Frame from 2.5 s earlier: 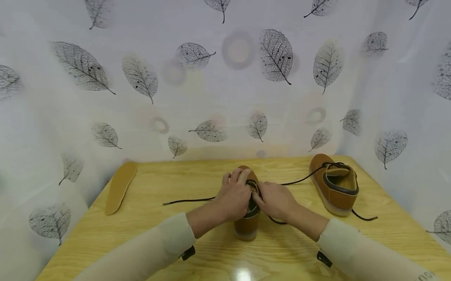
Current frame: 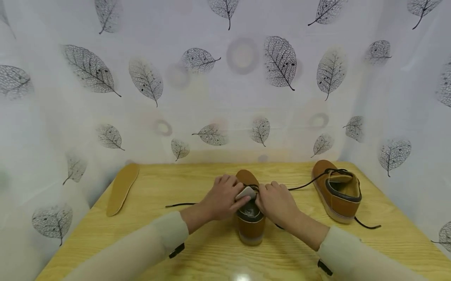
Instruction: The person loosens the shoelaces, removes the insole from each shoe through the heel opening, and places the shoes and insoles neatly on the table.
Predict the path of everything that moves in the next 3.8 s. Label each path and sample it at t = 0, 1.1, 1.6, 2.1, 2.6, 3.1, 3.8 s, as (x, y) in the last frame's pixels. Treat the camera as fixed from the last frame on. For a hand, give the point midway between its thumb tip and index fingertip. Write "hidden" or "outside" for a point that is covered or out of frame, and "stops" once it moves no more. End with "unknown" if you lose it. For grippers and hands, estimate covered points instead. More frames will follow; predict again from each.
brown leather shoe with black laces: (250, 210) (250, 209) (250, 210) (250, 211) (249, 207) (251, 205) (280, 174)
tan insole with grey underside: (247, 194) (248, 193) (246, 190) (242, 176) (211, 125) (196, 134) (172, 144)
left hand: (244, 196) (244, 185) (242, 178) (232, 149) (190, 108) (176, 119) (158, 133)
right hand: (261, 196) (263, 197) (262, 197) (262, 197) (262, 198) (265, 194) (300, 164)

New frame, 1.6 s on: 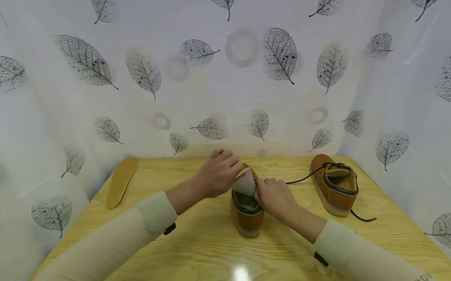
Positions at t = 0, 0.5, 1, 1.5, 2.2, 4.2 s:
brown leather shoe with black laces: (248, 204) (248, 204) (247, 201) (249, 199) (279, 169) hidden
tan insole with grey underside: (245, 184) (241, 171) (210, 120) (194, 129) (170, 138) (151, 164)
left hand: (241, 173) (231, 144) (189, 102) (175, 113) (156, 127) (148, 165)
right hand: (260, 191) (260, 192) (261, 192) (263, 188) (298, 159) unknown

